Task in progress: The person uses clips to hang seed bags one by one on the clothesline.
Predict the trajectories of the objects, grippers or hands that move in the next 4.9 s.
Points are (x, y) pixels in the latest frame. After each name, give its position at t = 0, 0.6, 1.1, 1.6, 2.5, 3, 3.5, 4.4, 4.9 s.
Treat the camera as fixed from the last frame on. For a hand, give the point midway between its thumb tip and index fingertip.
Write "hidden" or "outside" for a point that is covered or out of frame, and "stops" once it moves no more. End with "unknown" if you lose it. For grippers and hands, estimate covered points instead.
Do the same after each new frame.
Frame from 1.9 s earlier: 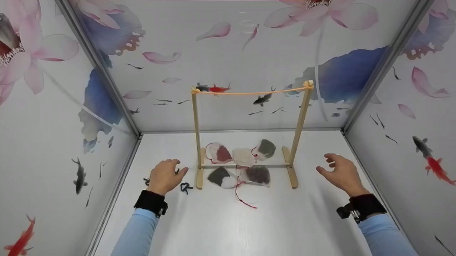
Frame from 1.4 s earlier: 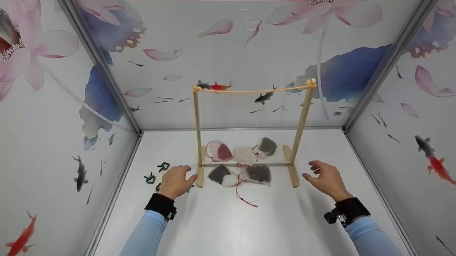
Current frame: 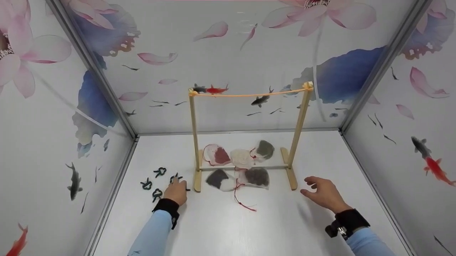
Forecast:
dark green clip: (187, 189) (184, 189) (194, 175) (226, 166) (249, 168) (254, 168) (263, 171) (266, 177) (265, 176)
left hand: (188, 189) (187, 187) (199, 177) (229, 168) (253, 168) (253, 169) (233, 182) (226, 192) (224, 181)
right hand: (305, 187) (301, 185) (296, 181) (280, 175) (258, 169) (261, 171) (274, 173) (275, 178) (275, 177)

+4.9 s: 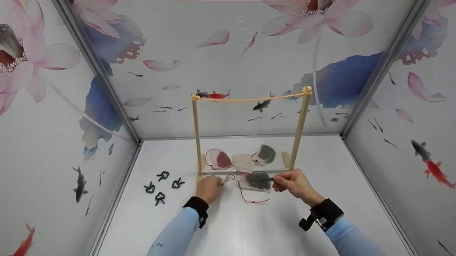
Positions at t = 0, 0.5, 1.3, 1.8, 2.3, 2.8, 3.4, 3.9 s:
dark green clip: (266, 179) (261, 163) (233, 103) (218, 92) (211, 99) (212, 102) (220, 110) (220, 110)
mesh bag of black seeds: (222, 183) (221, 149) (213, 119) (211, 115) (210, 115) (211, 120) (219, 133) (219, 133)
left hand: (225, 185) (221, 152) (212, 116) (210, 108) (209, 107) (210, 111) (207, 117) (195, 127)
right hand: (276, 180) (270, 162) (241, 104) (227, 90) (220, 95) (220, 105) (257, 114) (298, 113)

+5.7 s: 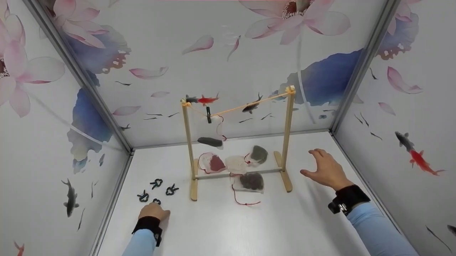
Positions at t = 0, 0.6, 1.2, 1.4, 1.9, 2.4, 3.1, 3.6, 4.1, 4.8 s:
dark green clip: (157, 202) (158, 201) (166, 202) (169, 206) (170, 206) (171, 205) (204, 175) (232, 174) (242, 173) (253, 177)
left hand: (167, 213) (162, 205) (170, 201) (171, 202) (171, 204) (176, 203) (209, 175) (237, 172) (246, 171) (235, 179)
right hand: (308, 162) (306, 163) (301, 167) (300, 168) (299, 168) (297, 171) (273, 174) (249, 178) (250, 176) (259, 180)

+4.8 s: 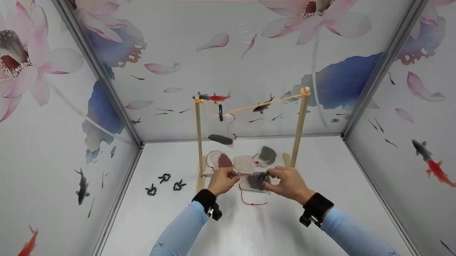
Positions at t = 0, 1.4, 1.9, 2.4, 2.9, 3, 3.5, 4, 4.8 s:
dark green clip: (264, 177) (269, 191) (263, 178) (256, 151) (249, 125) (249, 119) (243, 108) (239, 113) (238, 121)
mesh bag of brown seeds: (256, 182) (248, 189) (245, 184) (240, 147) (238, 141) (238, 138) (237, 133) (238, 130) (236, 140)
left hand: (243, 179) (241, 196) (249, 174) (243, 137) (241, 122) (240, 119) (237, 115) (238, 111) (236, 119)
right hand: (268, 181) (273, 193) (269, 180) (264, 151) (257, 126) (257, 120) (250, 108) (246, 111) (248, 120)

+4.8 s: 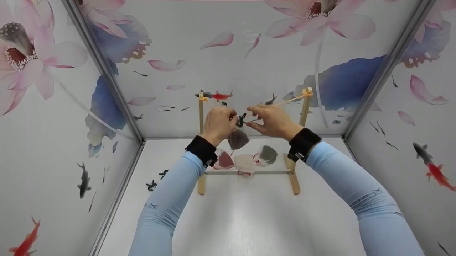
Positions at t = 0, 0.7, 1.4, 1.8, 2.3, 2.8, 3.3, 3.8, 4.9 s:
dark green clip: (151, 186) (151, 186) (151, 186) (167, 189) (170, 195) (194, 178) (233, 168) (252, 174) (267, 173)
left hand: (239, 117) (192, 130) (173, 181) (171, 192) (172, 196) (200, 181) (236, 173) (253, 176) (226, 176)
right hand: (250, 119) (294, 134) (307, 157) (311, 161) (307, 163) (296, 166) (273, 169) (258, 176) (278, 182)

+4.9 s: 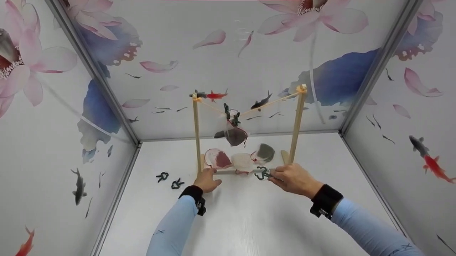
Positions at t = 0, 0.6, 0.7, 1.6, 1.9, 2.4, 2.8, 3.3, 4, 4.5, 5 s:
dark green clip: (263, 174) (272, 181) (274, 181) (271, 141) (268, 117) (259, 110) (254, 114) (250, 113) (248, 119) stops
mesh bag of white seeds: (242, 162) (241, 161) (242, 161) (254, 170) (253, 146) (246, 142) (249, 137) stops
left hand: (224, 176) (249, 185) (250, 184) (258, 160) (258, 131) (251, 122) (250, 119) (246, 119) (249, 121) (191, 137) (182, 182)
right hand: (275, 180) (286, 188) (288, 189) (285, 146) (283, 121) (276, 105) (269, 112) (262, 112) (259, 121) (279, 137) (294, 159)

